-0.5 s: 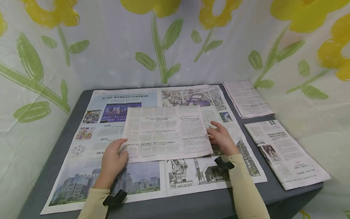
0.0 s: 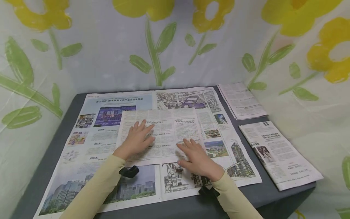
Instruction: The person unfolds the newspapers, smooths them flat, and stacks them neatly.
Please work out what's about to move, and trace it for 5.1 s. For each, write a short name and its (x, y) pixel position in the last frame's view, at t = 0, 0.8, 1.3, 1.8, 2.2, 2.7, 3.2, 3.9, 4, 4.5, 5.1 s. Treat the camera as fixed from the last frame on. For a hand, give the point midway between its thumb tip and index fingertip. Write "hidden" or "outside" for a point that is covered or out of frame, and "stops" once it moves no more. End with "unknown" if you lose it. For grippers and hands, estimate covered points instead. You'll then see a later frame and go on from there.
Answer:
newspaper with orange-red page: (161, 136) (161, 137) (156, 141) (163, 139) (162, 138) (162, 137) (161, 137) (162, 138) (161, 138) (160, 138) (150, 136)
left hand: (150, 131) (157, 132) (151, 141) (161, 152) (163, 152) (178, 150) (191, 155) (184, 149) (182, 147) (169, 135) (112, 127)
right hand: (175, 151) (173, 162) (180, 146) (179, 126) (184, 126) (190, 131) (191, 131) (192, 131) (192, 131) (183, 137) (184, 141)

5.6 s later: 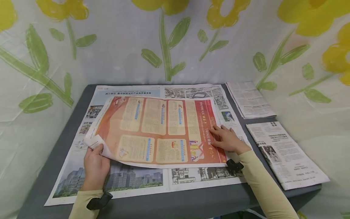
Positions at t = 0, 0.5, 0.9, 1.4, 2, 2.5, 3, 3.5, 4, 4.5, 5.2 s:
newspaper with orange-red page: (159, 130) (161, 131) (162, 132) (164, 132) (162, 133) (162, 133) (156, 143) (165, 144) (162, 141) (162, 138) (161, 137)
left hand: (96, 137) (85, 145) (77, 136) (160, 120) (172, 123) (171, 123) (158, 126) (152, 133) unknown
right hand: (206, 135) (211, 133) (212, 133) (177, 150) (169, 155) (169, 154) (176, 149) (179, 130) (177, 127) (178, 125) (169, 129)

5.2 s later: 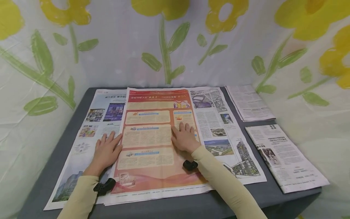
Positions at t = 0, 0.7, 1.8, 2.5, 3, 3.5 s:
newspaper with orange-red page: (160, 140) (161, 140) (161, 140) (164, 138) (178, 135) (193, 136)
right hand: (168, 131) (126, 162) (133, 152) (163, 122) (216, 110) (249, 118)

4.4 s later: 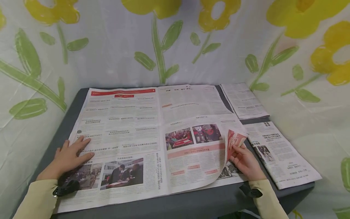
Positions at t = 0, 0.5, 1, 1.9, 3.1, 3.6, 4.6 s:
newspaper with red masthead and flower photos: (280, 153) (280, 153) (280, 153) (280, 153) (280, 153) (283, 149) (215, 116)
left hand: (89, 146) (91, 145) (94, 140) (125, 129) (112, 129) (112, 129) unknown
right hand: (228, 141) (235, 144) (266, 112) (195, 123) (236, 130) (260, 143) (214, 103)

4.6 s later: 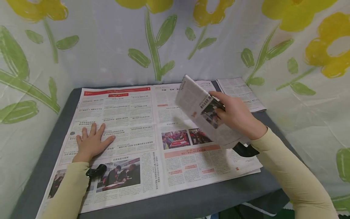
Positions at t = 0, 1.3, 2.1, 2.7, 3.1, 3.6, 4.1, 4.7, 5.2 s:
newspaper with red masthead and flower photos: (211, 114) (172, 136) (172, 133) (171, 134) (172, 132) (184, 130) (191, 130) stops
right hand: (210, 101) (177, 123) (152, 149) (158, 140) (180, 125) (209, 120) (228, 126) (235, 131) (179, 162)

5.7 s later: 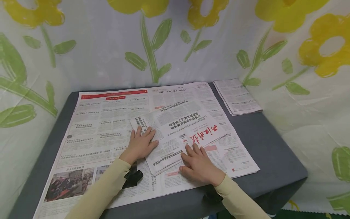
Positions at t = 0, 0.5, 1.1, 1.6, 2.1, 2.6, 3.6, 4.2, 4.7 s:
newspaper with red masthead and flower photos: (178, 133) (162, 130) (156, 129) (158, 129) (156, 129) (156, 129) (159, 131) (134, 130) (130, 134)
left hand: (154, 135) (148, 150) (157, 159) (156, 153) (170, 144) (180, 144) (137, 124) (69, 137) unknown
right hand: (178, 159) (178, 145) (179, 133) (179, 134) (180, 133) (183, 130) (179, 135) (182, 137) (182, 137)

